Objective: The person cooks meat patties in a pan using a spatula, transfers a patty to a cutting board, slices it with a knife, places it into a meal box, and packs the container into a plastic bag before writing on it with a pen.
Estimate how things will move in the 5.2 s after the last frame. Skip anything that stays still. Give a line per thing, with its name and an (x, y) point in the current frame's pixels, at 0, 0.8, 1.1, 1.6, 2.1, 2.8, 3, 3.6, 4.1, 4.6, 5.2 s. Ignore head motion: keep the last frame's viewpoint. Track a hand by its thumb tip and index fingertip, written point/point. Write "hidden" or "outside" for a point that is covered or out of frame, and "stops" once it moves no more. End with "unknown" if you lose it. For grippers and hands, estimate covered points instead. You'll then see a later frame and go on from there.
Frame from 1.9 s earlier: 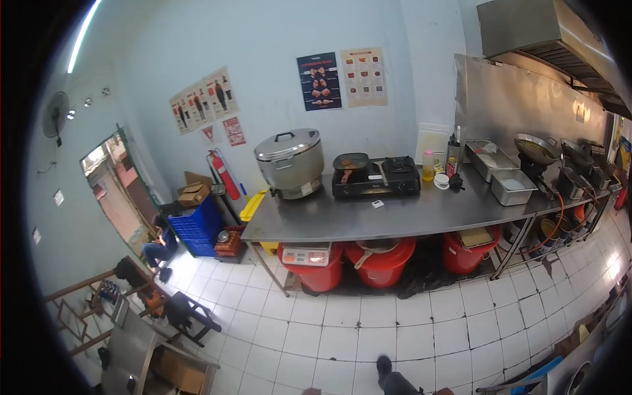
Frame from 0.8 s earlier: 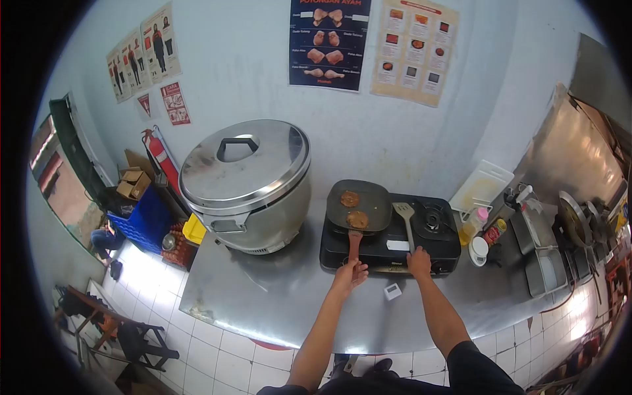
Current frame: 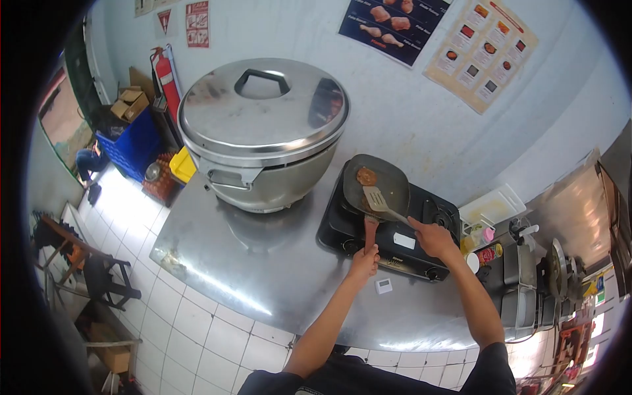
beige slotted spatula: (386, 207) (377, 210) (380, 210) (381, 209) (376, 184) (378, 187) (383, 185) (437, 241) (433, 239) (461, 271) hidden
left hand: (377, 246)/(375, 253) (376, 246)/(375, 253) (367, 245)/(375, 253) (367, 247)/(377, 254) (370, 248)/(377, 253) (374, 253)/(378, 252) (371, 259)/(377, 259) (343, 350)/(336, 356) (290, 379)/(287, 376) (374, 382)/(362, 385) (455, 376)/(449, 374)
right hand: (420, 233)/(413, 217) (405, 221)/(398, 216) (406, 222)/(398, 216) (408, 220)/(401, 214) (397, 193)/(391, 191) (395, 200)/(394, 203) (402, 199)/(398, 194) (437, 267)/(441, 263) (417, 266)/(423, 259) (441, 370)/(450, 358) outside

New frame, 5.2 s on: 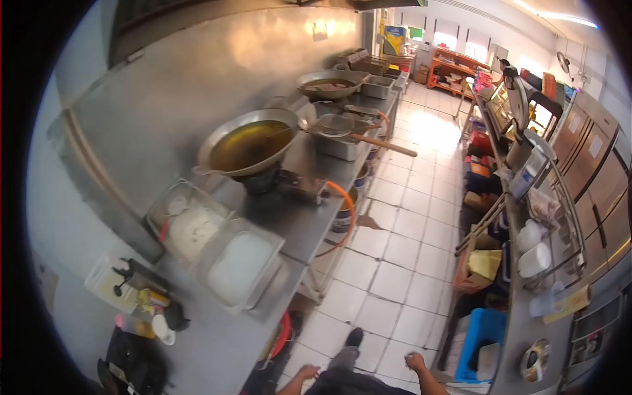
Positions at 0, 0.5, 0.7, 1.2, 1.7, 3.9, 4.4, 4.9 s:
hinged steel rice warmer lid with black handle: (517, 104) (517, 104) (517, 104) (517, 104) (517, 104) hidden (540, 146) (540, 146)
left hand: (322, 366)/(319, 368) (394, 245)/(388, 249) (421, 235)/(413, 238) (440, 175)/(435, 179) (428, 149)/(425, 151) unknown
right hand: (404, 358)/(406, 356) (446, 320)/(446, 326) (448, 259)/(448, 263) (463, 201)/(464, 204) (476, 156)/(475, 159) unknown

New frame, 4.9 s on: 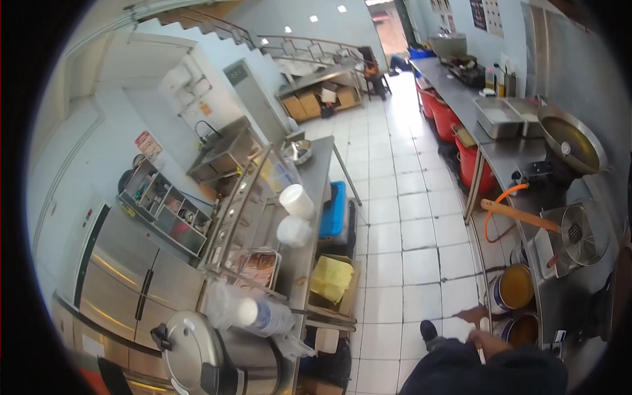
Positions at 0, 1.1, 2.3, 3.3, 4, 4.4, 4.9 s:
beige slotted spatula: hidden (463, 66) (463, 66) (465, 64) (457, 53) stops
left hand: (388, 384)/(388, 384) (374, 193)/(374, 198) (389, 112)/(388, 115) (402, 85)/(402, 88) (408, 88)/(407, 90) stops
right hand: (463, 330)/(466, 325) (463, 190)/(464, 194) (431, 92)/(430, 95) (456, 66)/(460, 67) (455, 51)/(457, 51) stops

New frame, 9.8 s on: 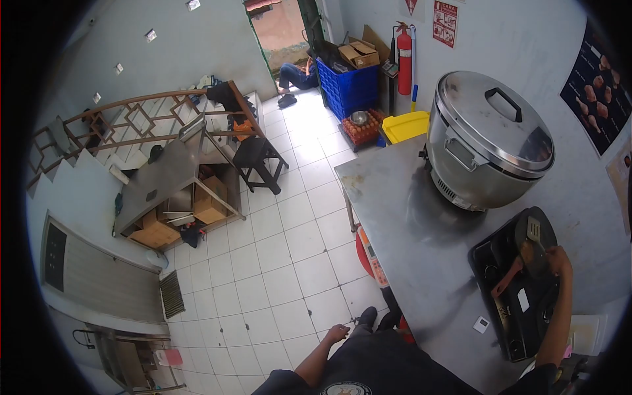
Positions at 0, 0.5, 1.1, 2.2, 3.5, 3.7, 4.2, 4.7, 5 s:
beige slotted spatula: (537, 238) (538, 239) (537, 238) (537, 238) (540, 242) (539, 241) (540, 242) (542, 254) (537, 264)
right hand: (547, 256)/(547, 255) (547, 255)/(547, 255) (548, 255)/(547, 254) (549, 251)/(547, 256) (547, 255)/(546, 262) (545, 258)/(545, 261) (547, 257)/(546, 260) (547, 275)/(546, 268) (537, 288)/(537, 282)

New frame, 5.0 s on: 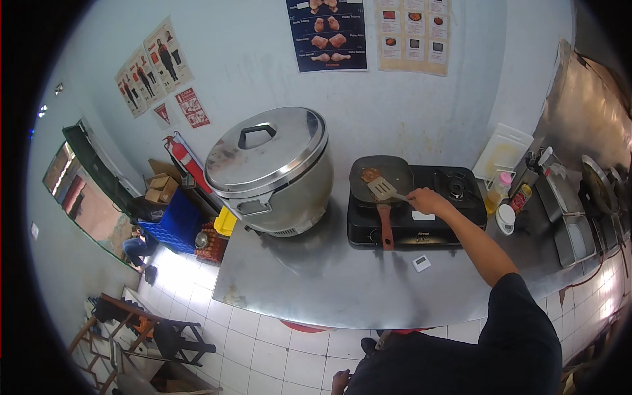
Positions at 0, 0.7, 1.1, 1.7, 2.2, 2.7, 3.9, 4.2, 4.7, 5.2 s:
beige slotted spatula: (391, 193) (391, 192) (391, 192) (391, 193) (391, 193) (392, 193) (403, 183) (397, 181) (402, 187) (401, 188)
brown meat patty: (383, 195) (383, 195) (383, 195) (383, 195) (383, 195) (383, 195) (396, 187) stops
right hand: (413, 202)/(408, 199) (411, 199)/(407, 199) (410, 198)/(407, 198) (410, 199)/(407, 199) (410, 199)/(407, 199) (411, 199)/(406, 198) (419, 190)/(419, 188) (413, 187)/(411, 186) (418, 195)/(415, 194) (418, 193)/(416, 193)

